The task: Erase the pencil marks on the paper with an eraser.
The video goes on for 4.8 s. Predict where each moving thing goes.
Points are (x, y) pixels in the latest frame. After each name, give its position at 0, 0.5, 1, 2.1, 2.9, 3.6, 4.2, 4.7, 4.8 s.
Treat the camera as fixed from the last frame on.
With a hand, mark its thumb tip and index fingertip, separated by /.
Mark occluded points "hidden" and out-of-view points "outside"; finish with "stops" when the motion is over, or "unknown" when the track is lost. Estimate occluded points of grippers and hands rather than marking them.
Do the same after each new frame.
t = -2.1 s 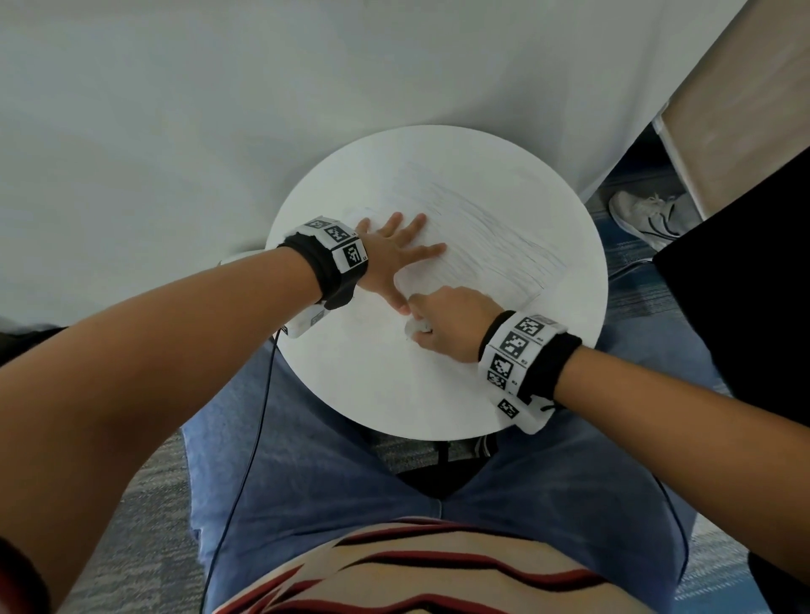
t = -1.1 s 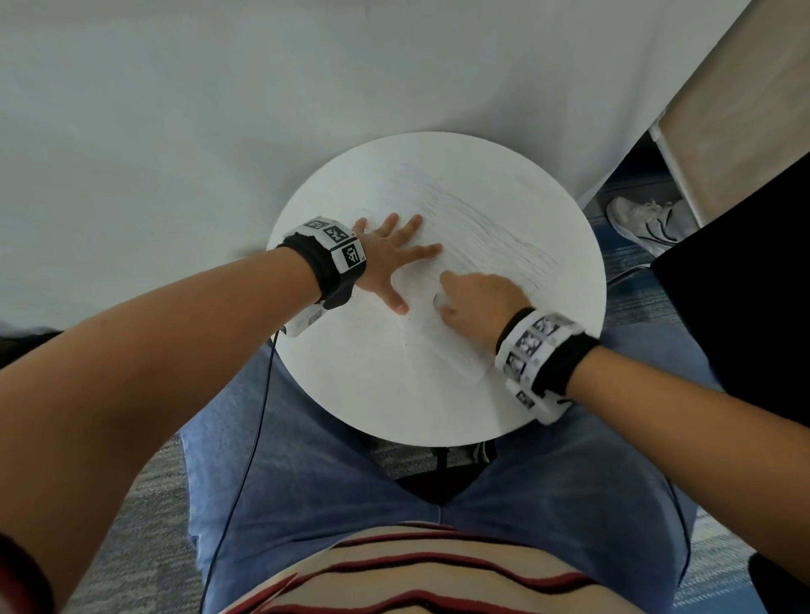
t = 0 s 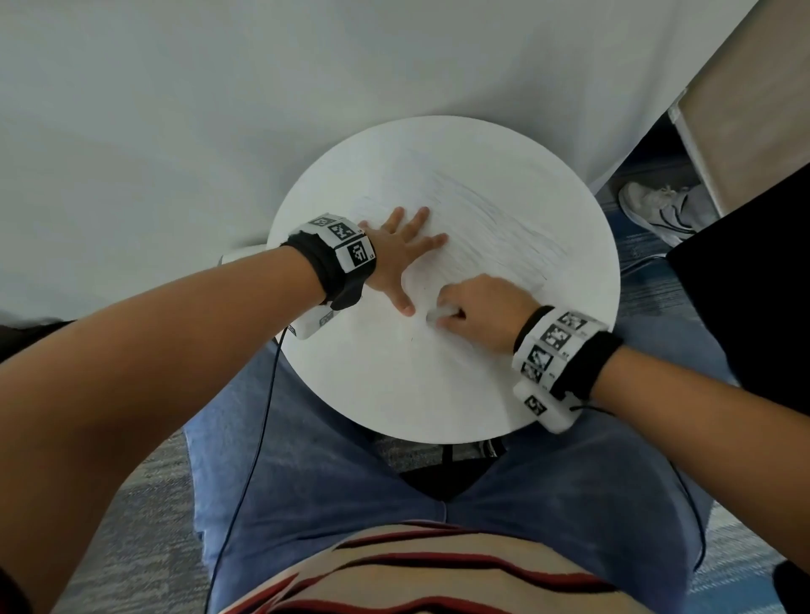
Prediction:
small white eraser: (440, 314) (441, 302) (445, 302) (434, 290) (453, 299) (448, 286) (448, 290) (431, 318) (452, 284)
right hand: (436, 308)/(445, 304) (442, 299)/(444, 290) (441, 295)/(452, 287) (435, 285)/(436, 268) (450, 297)/(460, 287) (450, 281)/(453, 266) (446, 286)/(453, 271) (432, 315)/(432, 298) (449, 283)/(452, 264)

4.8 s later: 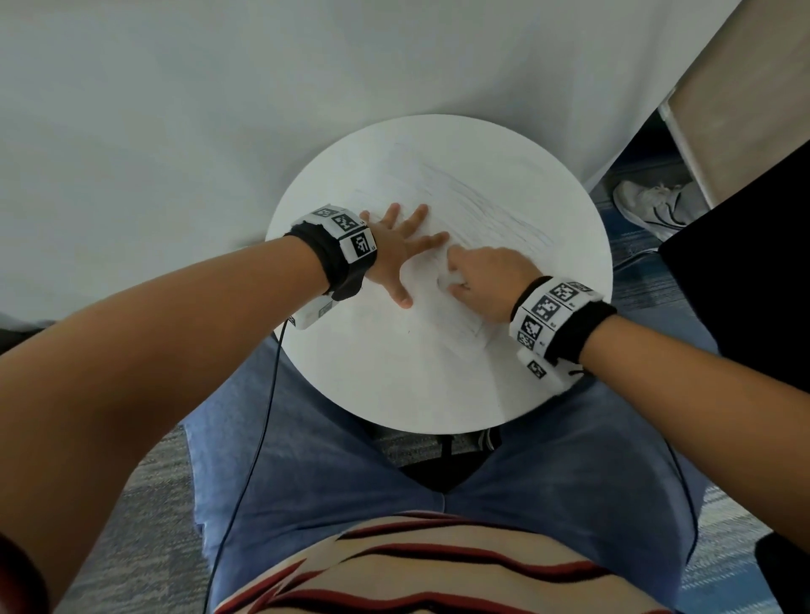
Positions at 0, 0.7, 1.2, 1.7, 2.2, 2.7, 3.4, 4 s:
small white eraser: (449, 280) (449, 286) (443, 292) (427, 316) (452, 282) (439, 320) (452, 282) (456, 281)
white paper with pencil marks: (438, 244) (437, 243) (436, 243) (432, 241) (432, 241) (432, 241) (422, 236) (423, 236)
right hand: (447, 279)/(448, 261) (450, 283)/(457, 268) (441, 293)/(444, 273) (427, 314)/(434, 296) (449, 279)/(459, 267) (438, 315)/(446, 298) (449, 285)/(450, 266) (449, 282)/(454, 260)

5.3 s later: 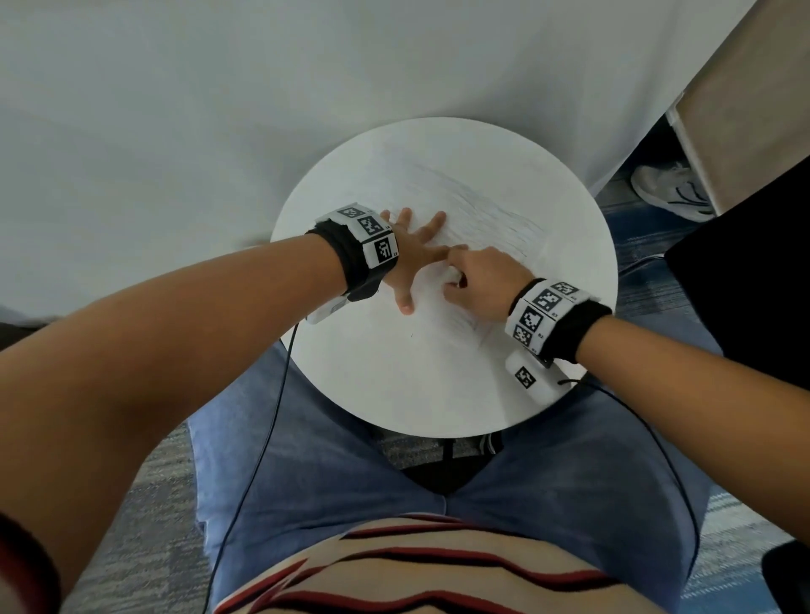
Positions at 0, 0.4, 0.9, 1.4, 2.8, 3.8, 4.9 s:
small white eraser: (452, 276) (449, 314) (455, 302) (465, 294) (434, 325) (456, 292) (428, 331)
white paper with pencil marks: (429, 239) (431, 240) (429, 239) (429, 239) (413, 235) stops
left hand: (401, 314)/(462, 245) (403, 314)/(463, 246) (402, 313)/(461, 245) (401, 312)/(460, 245) (405, 311)/(446, 241) stops
right hand: (446, 283)/(450, 275) (444, 309)/(454, 303) (452, 301)/(459, 295) (456, 291)/(466, 290) (433, 329)/(440, 311) (448, 291)/(459, 279) (425, 333)/(429, 310)

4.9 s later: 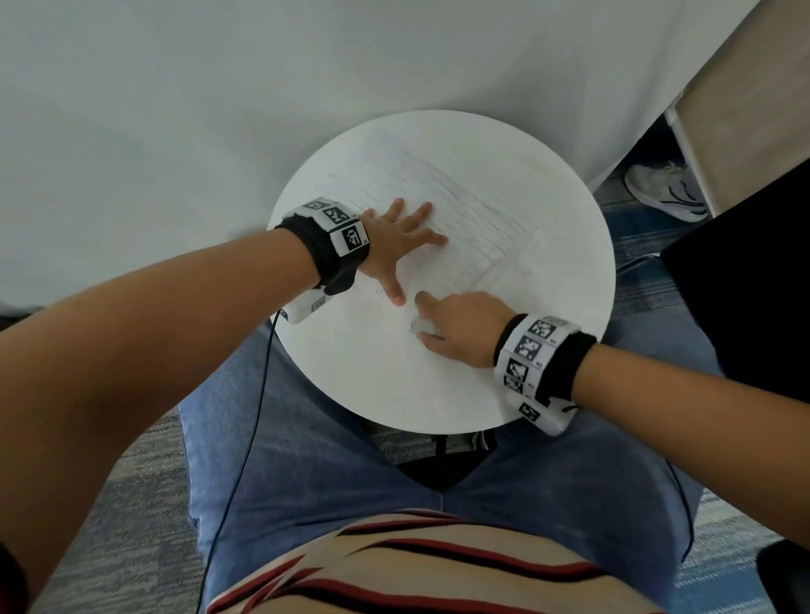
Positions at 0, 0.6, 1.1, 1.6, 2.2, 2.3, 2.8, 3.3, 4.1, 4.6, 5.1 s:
small white eraser: (423, 325) (436, 332) (447, 300) (443, 323) (425, 330) (434, 316) (438, 324) (458, 305) (432, 318) (435, 311) (429, 306)
white paper with pencil marks: (410, 227) (408, 228) (407, 223) (411, 226) (412, 228) (411, 228) (412, 228) (409, 226) (388, 229) (391, 230) (388, 223)
left hand: (396, 306)/(441, 237) (398, 306)/(443, 237) (395, 305)/(443, 236) (415, 314)/(443, 236) (410, 316)/(442, 238) (410, 316)/(442, 238) (410, 316)/(442, 237) (410, 315)/(441, 237) (394, 332)/(431, 250) (397, 334)/(431, 250) (390, 326)/(430, 245)
right hand: (420, 327)/(424, 305) (436, 332)/(439, 310) (446, 305)/(449, 282) (438, 322)/(448, 308) (423, 332)/(418, 306) (429, 314)/(434, 294) (439, 324)/(440, 303) (453, 310)/(461, 291) (421, 319)/(436, 308) (424, 312)/(440, 305) (418, 306)/(436, 300)

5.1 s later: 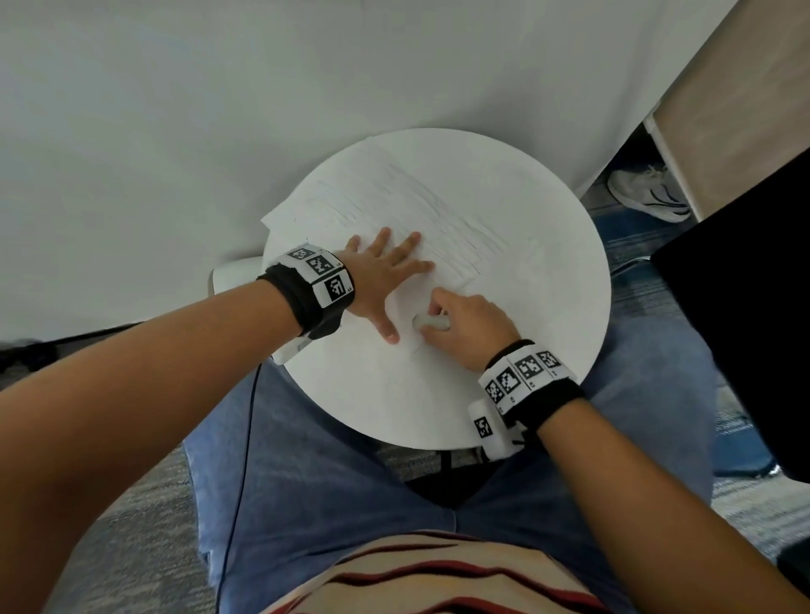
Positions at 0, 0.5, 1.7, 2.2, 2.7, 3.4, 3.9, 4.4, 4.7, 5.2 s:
small white eraser: (430, 322) (429, 288) (428, 298) (432, 291) (436, 296) (438, 291) (448, 286) (452, 299) (472, 295) (484, 275)
white paper with pencil marks: (385, 241) (384, 223) (386, 222) (383, 223) (384, 227) (386, 226) (387, 227) (395, 229) (413, 226) (419, 234)
left hand: (392, 343)/(427, 260) (392, 323)/(423, 240) (394, 322)/(422, 240) (395, 322)/(423, 239) (423, 328)/(426, 242) (428, 325)/(430, 239) (424, 326)/(428, 241) (433, 315)/(438, 248) (448, 310)/(444, 267) (448, 318)/(452, 264)
right hand: (420, 322)/(436, 315) (423, 292)/(437, 281) (429, 299)/(425, 276) (425, 291)/(430, 274) (429, 298)/(442, 284) (433, 295)/(444, 278) (440, 287)/(452, 272) (449, 301)/(456, 283) (467, 301)/(478, 286) (480, 279)/(491, 264)

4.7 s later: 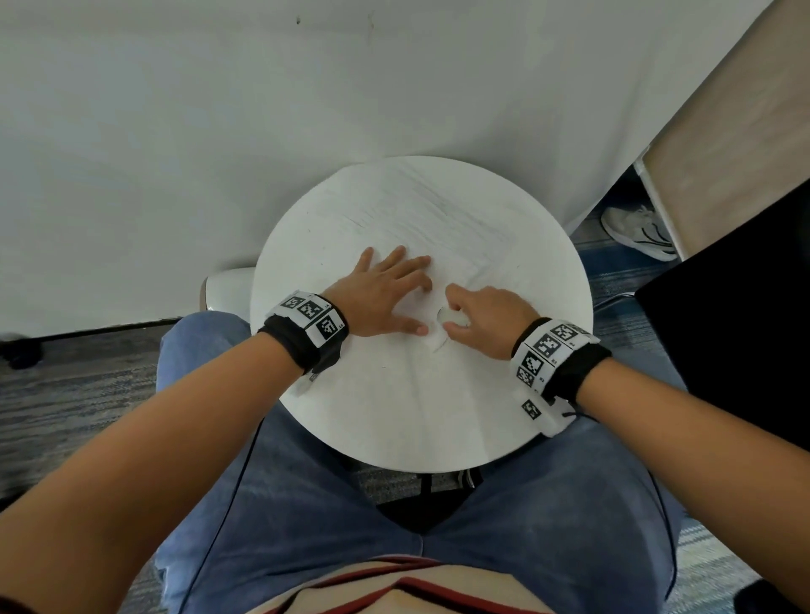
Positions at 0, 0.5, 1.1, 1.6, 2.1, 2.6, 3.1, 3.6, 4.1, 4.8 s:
small white eraser: (451, 317) (464, 298) (465, 306) (437, 327) (449, 302) (468, 296) (456, 307) (435, 336) (458, 311) (433, 318)
left hand: (427, 330)/(427, 288) (426, 338)/(435, 286) (425, 341)/(435, 287) (424, 343)/(434, 288) (425, 343)/(437, 287) (425, 341)/(437, 283) (423, 343)/(438, 285) (423, 345)/(439, 287) (424, 349)/(439, 285) (422, 352)/(437, 285)
right hand: (445, 322)/(457, 309) (460, 302)/(472, 288) (457, 309)/(472, 300) (430, 328)/(440, 310) (444, 304)/(457, 287) (460, 303)/(472, 289) (453, 312)/(463, 293) (433, 339)/(439, 316) (457, 316)/(467, 297) (431, 321)/(439, 295)

